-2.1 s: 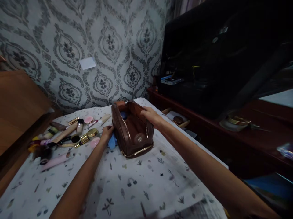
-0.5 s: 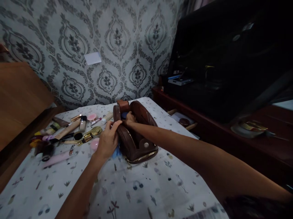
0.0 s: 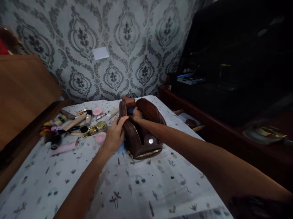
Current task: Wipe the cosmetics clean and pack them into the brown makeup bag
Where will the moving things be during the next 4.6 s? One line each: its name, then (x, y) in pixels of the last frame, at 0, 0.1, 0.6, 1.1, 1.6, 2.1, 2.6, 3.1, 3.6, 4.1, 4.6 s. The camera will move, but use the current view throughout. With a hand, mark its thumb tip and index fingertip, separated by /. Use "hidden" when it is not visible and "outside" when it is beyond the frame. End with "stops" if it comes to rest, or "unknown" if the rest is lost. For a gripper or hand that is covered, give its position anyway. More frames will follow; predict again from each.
blue cloth: (121, 148) (121, 150) (106, 154) (90, 159) (69, 149) (51, 159) (57, 156) (63, 153) (70, 150) (67, 146) (84, 140)
glass jar with gold lid: (101, 127) (101, 127) (101, 127) (101, 127) (101, 127) (101, 127) (101, 127) (101, 127) (101, 127) (101, 127) (106, 131)
left hand: (121, 128)/(129, 118) (122, 129)/(129, 116) (106, 140)/(100, 134) (89, 147)/(85, 140) (71, 130)/(69, 126) (60, 133)/(56, 134) (76, 119)/(74, 116) (71, 130)/(67, 129) (96, 139)/(96, 136) (88, 127)/(89, 127) (108, 125)/(107, 125)

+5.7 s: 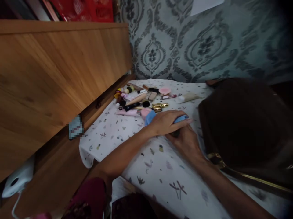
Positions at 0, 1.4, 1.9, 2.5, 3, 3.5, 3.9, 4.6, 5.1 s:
blue cloth: (151, 117) (178, 119) (179, 116) (165, 130) (163, 128) (163, 131) (174, 117) (178, 121) (180, 127)
glass jar with gold lid: (176, 131) (179, 131) (177, 127) (175, 125) (174, 126) (172, 129) (170, 129) (169, 132) (170, 134)
left hand: (189, 121)/(187, 120) (187, 122)/(178, 120) (174, 111)/(179, 111) (169, 120)/(176, 120) (165, 128)/(170, 124) (172, 118)/(173, 115) (178, 134)/(178, 121) (178, 136)/(182, 128) (180, 135)/(184, 135)
right hand: (164, 129)/(169, 121) (164, 128)/(173, 125) (169, 130)/(176, 120) (171, 129)/(177, 119) (170, 133)/(180, 117) (170, 135)/(173, 121) (168, 136)/(181, 114) (165, 138)/(180, 114) (163, 141)/(178, 115)

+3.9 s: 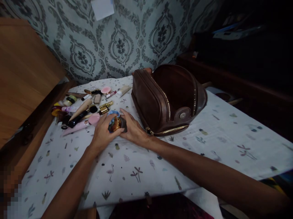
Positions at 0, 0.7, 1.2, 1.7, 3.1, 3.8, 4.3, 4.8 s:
blue cloth: (114, 114) (117, 116) (119, 121) (116, 120) (113, 117) (114, 120) (115, 141) (116, 120)
glass jar with gold lid: (117, 124) (117, 128) (118, 130) (116, 130) (119, 123) (121, 127) (120, 124) (122, 124)
left hand: (122, 127)/(118, 116) (122, 128)/(121, 120) (122, 128)/(124, 126) (118, 125)/(120, 125) (121, 127)/(119, 117) (126, 133)/(120, 119) (115, 118)/(118, 125) (126, 130)/(122, 118)
right hand: (117, 132)/(118, 108) (116, 135)/(118, 109) (114, 140)/(118, 110) (113, 136)/(112, 121) (120, 114)/(120, 118) (124, 112)/(125, 123) (123, 117)/(122, 119) (125, 111)/(126, 120)

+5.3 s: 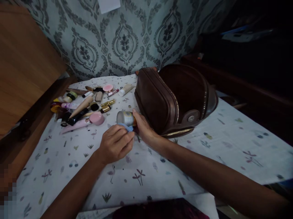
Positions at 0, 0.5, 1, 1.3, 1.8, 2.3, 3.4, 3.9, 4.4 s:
brown makeup bag: (174, 101) (174, 101) (174, 101) (174, 101) (174, 101) (174, 101) (174, 110) (172, 107) (171, 106)
blue cloth: (128, 128) (116, 130) (116, 133) (116, 139) (116, 149) (118, 153) (146, 111) (146, 124) (148, 124)
glass jar with gold lid: (125, 119) (123, 124) (125, 126) (123, 126) (120, 132) (117, 132) (188, 84) (167, 91) (160, 94)
left hand: (132, 138)/(135, 136) (127, 128)/(119, 113) (130, 133)/(122, 115) (116, 127)/(117, 117) (118, 118)/(119, 121) (107, 114)/(114, 117) (166, 70)/(165, 88) (157, 96)/(160, 98) (155, 97)/(160, 98)
right hand: (132, 107)/(133, 120) (129, 112)/(128, 122) (129, 111)/(127, 122) (119, 122)/(120, 122) (111, 145)/(112, 120) (111, 149)/(111, 115) (184, 93)/(184, 72) (161, 98)/(170, 89) (157, 98)/(162, 89)

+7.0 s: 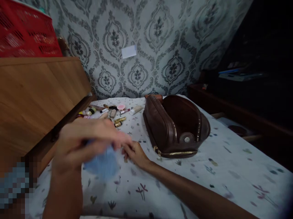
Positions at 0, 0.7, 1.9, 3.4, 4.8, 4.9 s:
blue cloth: (102, 163) (109, 129) (114, 144) (122, 147) (121, 139) (123, 134)
round pink jar: hidden (113, 131) (121, 139) (127, 141) (129, 138) (129, 137)
left hand: (97, 141)/(105, 131) (116, 133)/(114, 126) (118, 131)/(115, 138) (129, 142)/(126, 136) (124, 138)/(124, 130) (127, 141)/(126, 131)
right hand: (121, 143)/(121, 149) (123, 145)/(122, 147) (121, 149)/(123, 134) (124, 146)/(126, 138) (122, 140)/(127, 133) (123, 140)/(129, 132)

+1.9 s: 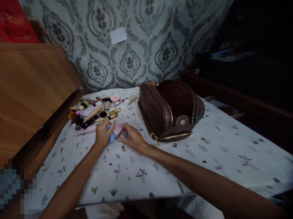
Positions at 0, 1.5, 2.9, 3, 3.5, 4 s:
blue cloth: (111, 135) (119, 137) (117, 130) (119, 125) (119, 123) (119, 127)
round pink jar: (118, 130) (125, 131) (125, 128) (126, 127) (121, 129) (123, 128)
left hand: (114, 122)/(111, 129) (126, 132)/(123, 126) (120, 128)/(120, 121) (123, 131)/(122, 121) (127, 134)/(120, 117) (124, 131)/(119, 120)
right hand: (119, 139)/(120, 125) (121, 137)/(123, 128) (119, 130)/(123, 123) (119, 130)/(125, 122) (118, 128)/(119, 123) (123, 125)/(123, 122)

